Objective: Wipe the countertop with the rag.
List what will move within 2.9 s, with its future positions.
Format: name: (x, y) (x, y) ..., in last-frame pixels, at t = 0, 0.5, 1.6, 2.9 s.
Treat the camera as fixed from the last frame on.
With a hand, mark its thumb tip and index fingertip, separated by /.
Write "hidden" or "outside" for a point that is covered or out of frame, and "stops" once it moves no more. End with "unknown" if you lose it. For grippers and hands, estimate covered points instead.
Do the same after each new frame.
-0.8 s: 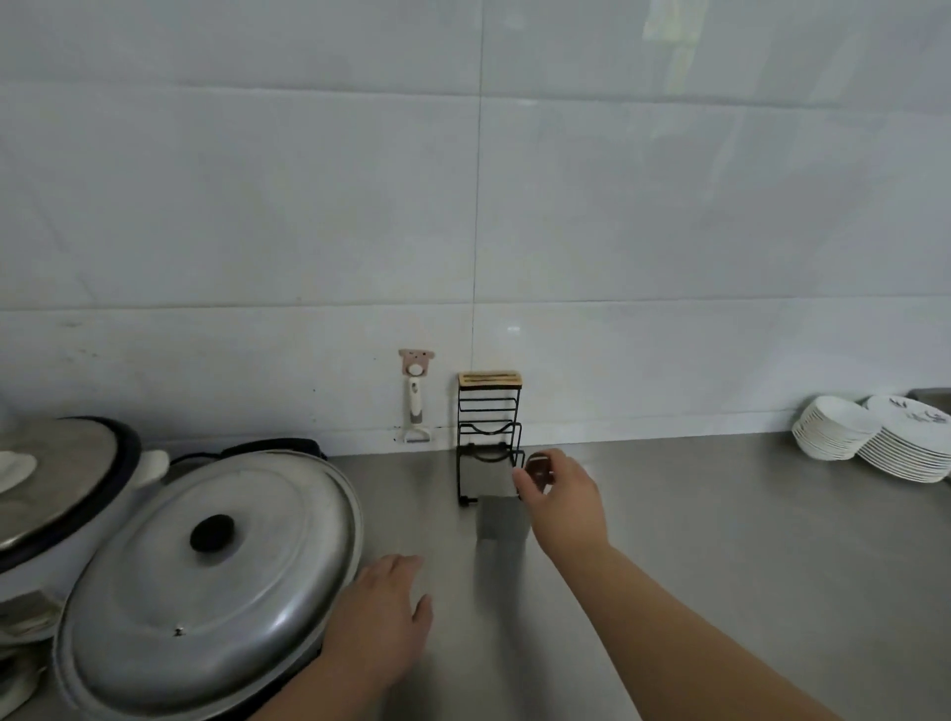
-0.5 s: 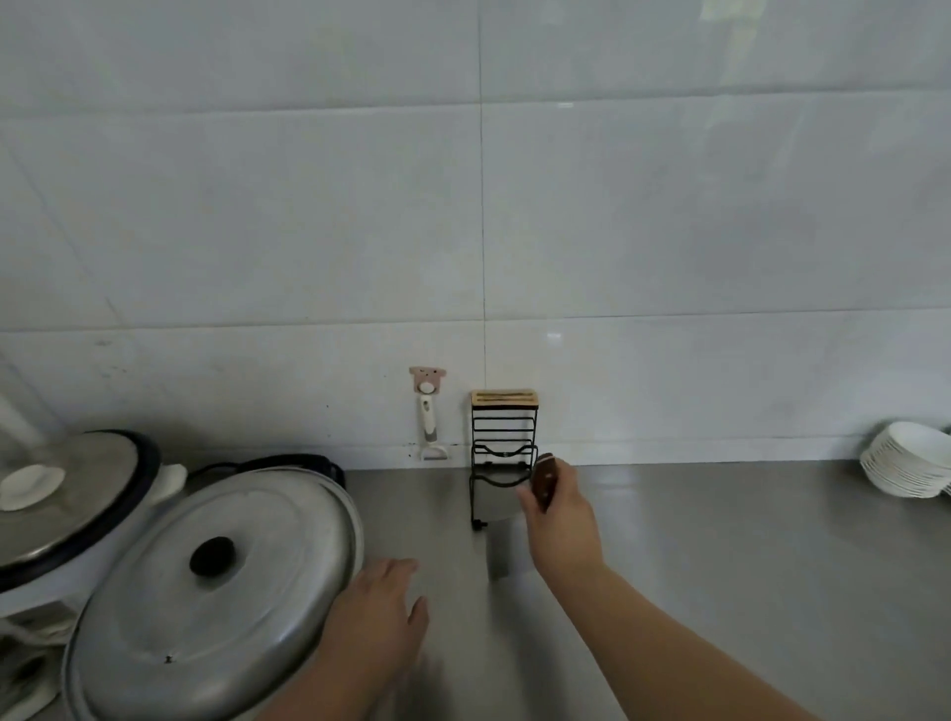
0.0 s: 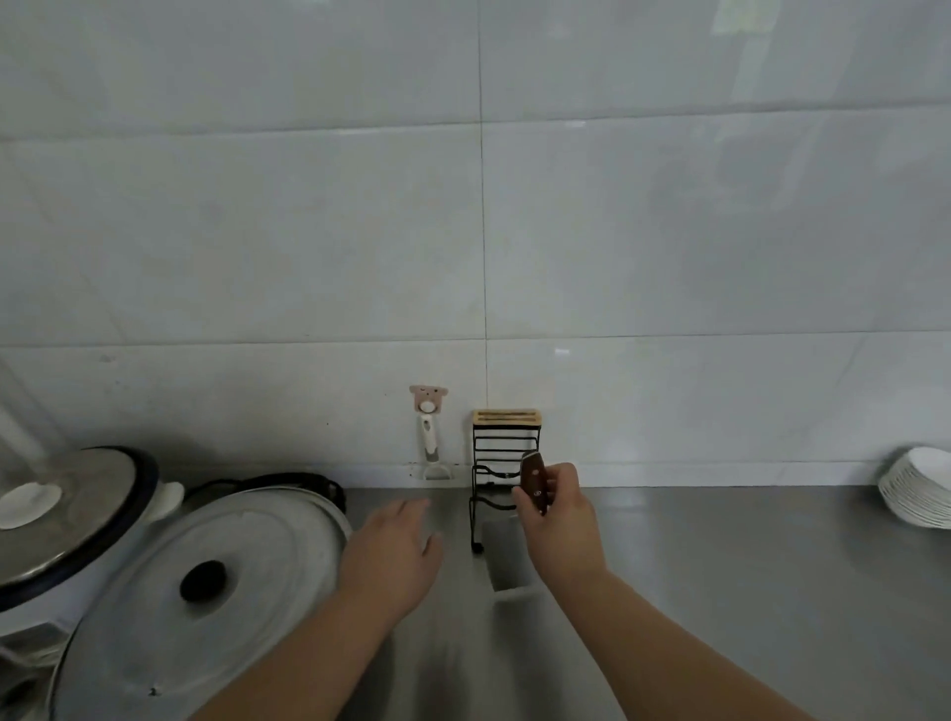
cleaver with brown wooden handle: (513, 535) (504, 403) (501, 357) (510, 422)
left hand: (436, 530)/(424, 501) (433, 388)/(420, 350) (436, 356)/(423, 334) (457, 421)/(442, 379)
right hand: (517, 489)/(539, 482) (507, 342)/(529, 336) (507, 307)/(526, 303) (510, 393)/(527, 381)

